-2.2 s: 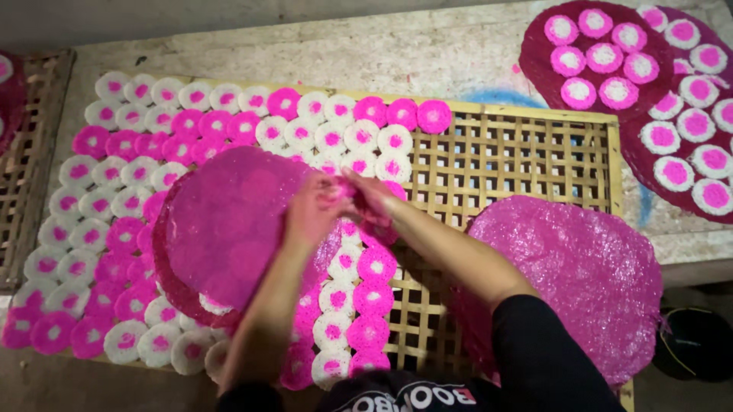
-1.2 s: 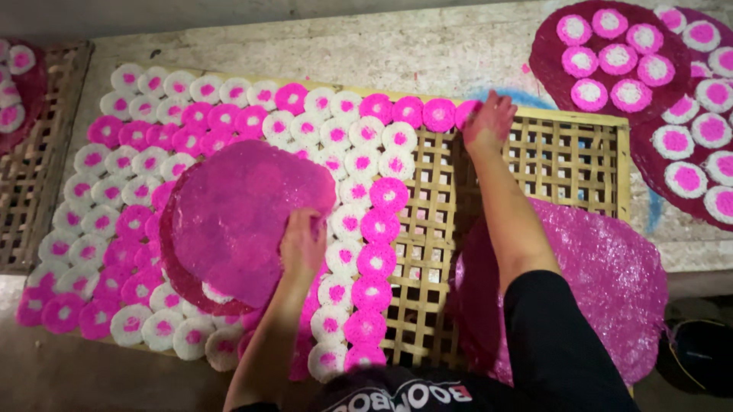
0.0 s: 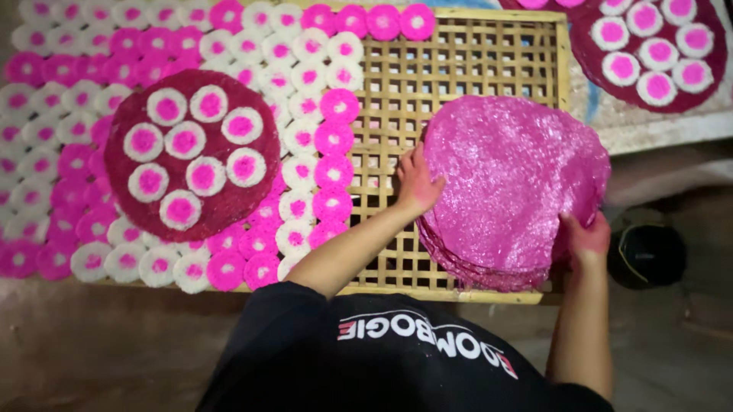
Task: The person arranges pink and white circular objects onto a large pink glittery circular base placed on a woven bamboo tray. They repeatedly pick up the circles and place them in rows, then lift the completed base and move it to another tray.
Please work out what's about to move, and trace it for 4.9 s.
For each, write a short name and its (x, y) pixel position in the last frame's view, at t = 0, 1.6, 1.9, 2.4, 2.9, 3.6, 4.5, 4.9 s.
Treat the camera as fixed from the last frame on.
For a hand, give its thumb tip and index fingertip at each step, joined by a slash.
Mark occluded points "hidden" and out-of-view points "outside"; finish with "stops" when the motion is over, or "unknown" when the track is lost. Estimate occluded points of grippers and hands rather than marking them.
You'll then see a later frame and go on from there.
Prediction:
thin pink round mat: (513, 183) outside outside outside hidden hidden hidden hidden
stack of glittery pink mats: (512, 195) outside outside outside hidden hidden hidden hidden
dark pink glittery round mat: (192, 154) (192, 154) (192, 154) (198, 169) (261, 171) (403, 174) stops
white cracker with pink center: (208, 103) (208, 103) (208, 103) (208, 103) (283, 120) (420, 130) (425, 39) (431, 40)
white cracker with pink center: (167, 106) (167, 106) (167, 106) (167, 106) (250, 124) (385, 128) (408, 124) (407, 119)
white cracker with pink center: (184, 140) (184, 140) (184, 140) (184, 140) (266, 154) (401, 164) stops
white cracker with pink center: (143, 142) (143, 142) (143, 142) (143, 142) (221, 138) (361, 156) stops
white cracker with pink center: (242, 125) (242, 125) (242, 125) (242, 125) (313, 132) hidden (465, 157) (465, 157)
white cracker with pink center: (148, 182) (148, 182) (148, 182) (148, 182) (219, 173) (366, 188) stops
left hand: (446, 180)/(417, 143) (127, 287)/(142, 272) (119, 262)/(127, 252) (146, 209)/(129, 194) (181, 156)/(180, 137) (355, 177)/(357, 161) (398, 133)/(389, 121) (401, 131)/(394, 118)
right hand: (564, 212)/(577, 204) outside (92, 141)/(91, 118) (287, 146)/(294, 141) (338, 128)/(341, 125) (433, 151)/(433, 142) (428, 40)/(428, 31) (433, 43)/(441, 26)

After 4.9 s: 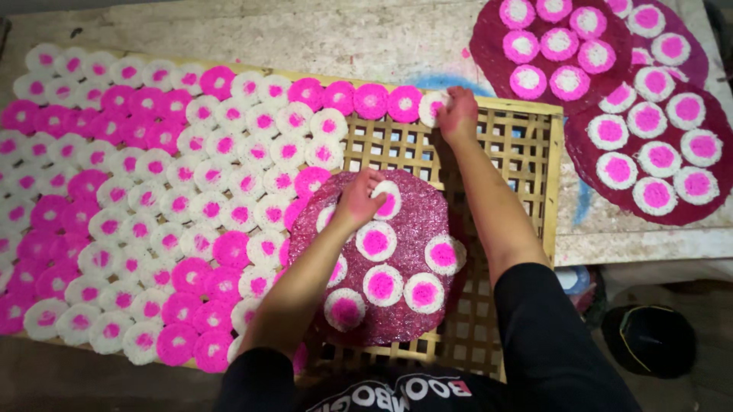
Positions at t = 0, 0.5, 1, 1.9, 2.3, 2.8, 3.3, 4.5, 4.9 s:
white cracker with pink center: (385, 199) (424, 150) (490, 123) (531, 115) stops
white cracker with pink center: (376, 241) (376, 241) (390, 247) (502, 127) (495, 126) (557, 139) stops
white cracker with pink center: (329, 219) (329, 219) (329, 219) (345, 221) (351, 220) (448, 163) (509, 114) (594, 144) (594, 144)
white cracker with pink center: (444, 254) (444, 254) (444, 254) (444, 254) (444, 254) (444, 254) (431, 243) (422, 122) (429, 119)
white cracker with pink center: (336, 270) (336, 270) (336, 270) (336, 270) (336, 270) (336, 270) (336, 270) (336, 270) (389, 266)
left hand: (386, 196)/(381, 181) (405, 209)/(401, 189) (382, 247)/(377, 236) (331, 227)/(319, 201) (342, 219)/(331, 200) (452, 198)/(444, 173) (419, 250)/(420, 223) (384, 263)/(386, 238) (381, 262)/(381, 249)
right hand: (440, 106)/(451, 90) (440, 143)/(438, 132) (489, 119)/(503, 110) (501, 127)/(503, 117) (490, 128)/(500, 116) (454, 156)/(446, 148) (505, 114)/(519, 100) (421, 121)/(423, 103) (425, 119)/(432, 102)

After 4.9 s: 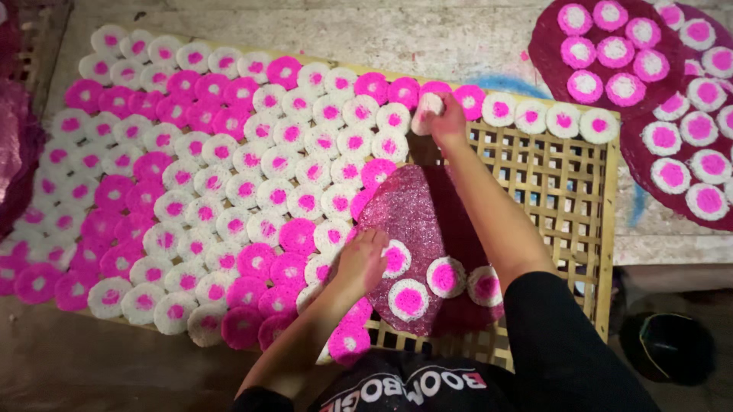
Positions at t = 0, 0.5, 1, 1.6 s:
white cracker with pink center: (427, 113) (424, 122) (418, 125) (418, 125)
white cracker with pink center: (393, 259) (393, 256) (440, 145) (457, 131)
left hand: (384, 257)/(383, 244) (392, 255)/(393, 235) (440, 233)/(436, 208) (445, 286)/(440, 273)
right hand: (423, 114)/(430, 97) (425, 122)/(439, 99) (444, 151)/(446, 135) (456, 132)/(473, 113)

